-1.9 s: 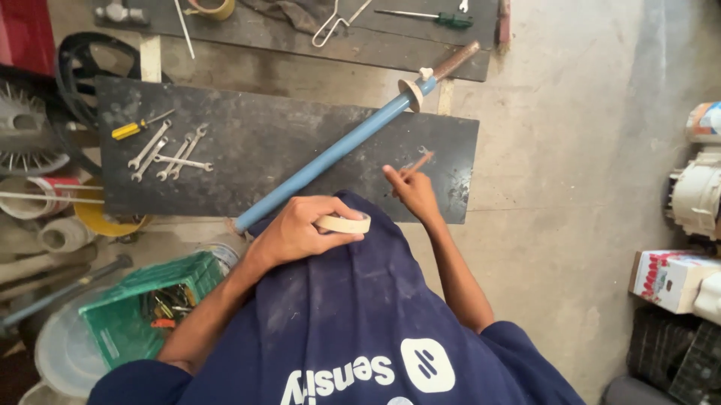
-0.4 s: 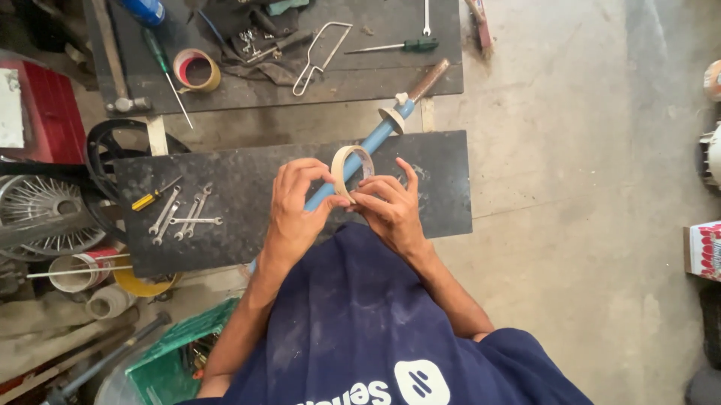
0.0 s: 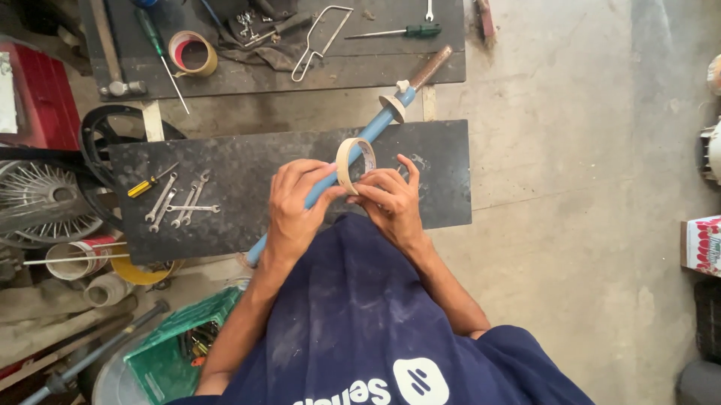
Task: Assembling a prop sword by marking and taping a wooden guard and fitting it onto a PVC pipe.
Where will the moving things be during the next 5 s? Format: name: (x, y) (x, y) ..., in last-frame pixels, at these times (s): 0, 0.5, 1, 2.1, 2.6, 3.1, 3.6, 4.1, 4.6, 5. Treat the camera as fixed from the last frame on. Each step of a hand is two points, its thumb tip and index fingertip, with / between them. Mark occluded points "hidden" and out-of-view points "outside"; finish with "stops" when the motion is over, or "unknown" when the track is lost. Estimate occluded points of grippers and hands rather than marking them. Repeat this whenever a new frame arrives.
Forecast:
cream masking tape roll: (356, 164) (346, 161) (365, 156) (263, 168) stops
short strip of masking tape: hidden hidden (337, 171) (210, 199) (307, 188) (326, 191) (382, 172) (341, 174) (335, 175) (333, 174)
left hand: (346, 189)/(333, 169) (322, 161)/(318, 162) (327, 188)/(302, 151) (185, 201)/(219, 183) (287, 175)/(282, 158) (319, 184)/(317, 183) (353, 230)/(359, 201) (313, 199)/(307, 203) (329, 172)/(326, 171) (327, 168)/(323, 168)
right hand: (348, 196)/(353, 192) (348, 186)/(346, 178) (353, 178)/(354, 176) (256, 182)/(254, 176) (314, 189)/(321, 174) (329, 193)/(338, 189) (384, 180)/(392, 181) (348, 177)/(355, 175) (339, 178)/(346, 178) (335, 177)/(346, 180)

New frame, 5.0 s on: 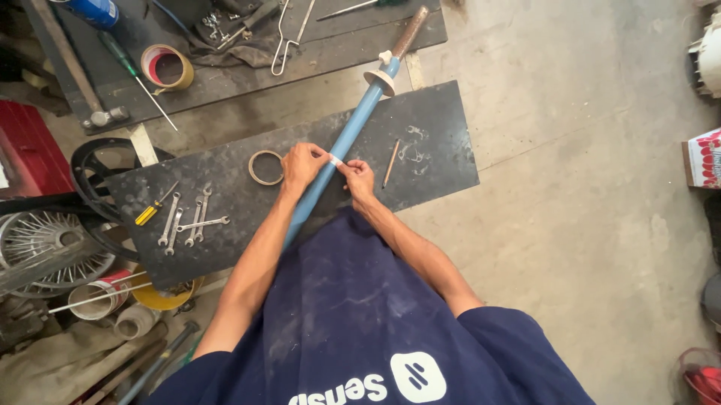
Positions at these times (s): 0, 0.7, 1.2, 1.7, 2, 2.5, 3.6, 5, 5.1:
wide tan tape roll with red core: (167, 69) (167, 69) (167, 69) (167, 69) (175, 68) (286, 142) (352, 203) (367, 239) (368, 236)
left hand: (329, 156)/(325, 156) (344, 165)/(331, 160) (303, 150)/(295, 148) (173, 102)/(159, 86) (171, 94)/(167, 92) (275, 151)/(259, 128) (326, 187)/(328, 190) (365, 197)/(359, 192) (365, 196)/(360, 189)
right hand: (338, 163)/(348, 165) (362, 166)/(370, 163) (360, 145)/(366, 141) (224, 100)/(213, 83) (199, 82)/(197, 82) (300, 151)/(299, 144) (354, 204)/(359, 199) (364, 241)/(364, 232) (365, 241)/(366, 232)

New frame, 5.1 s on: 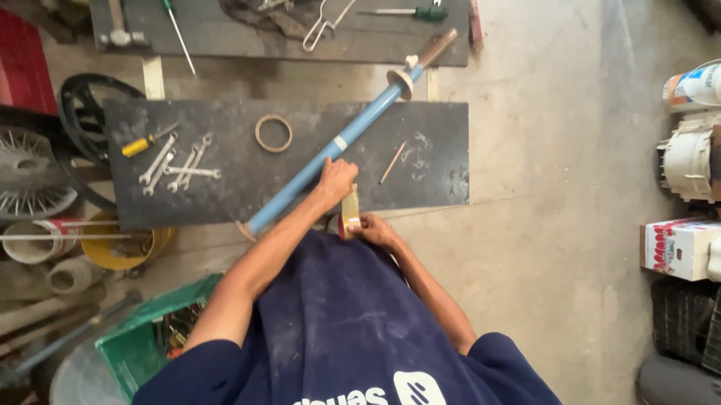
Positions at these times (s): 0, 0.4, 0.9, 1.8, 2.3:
small wire-frame hacksaw: (328, 20) (328, 20) (341, 4) (378, 217) (375, 221)
right hand: (345, 228)/(348, 221) (331, 81)/(340, 85) (324, 43)/(342, 34) (388, 237)/(381, 248) (386, 239)/(392, 260)

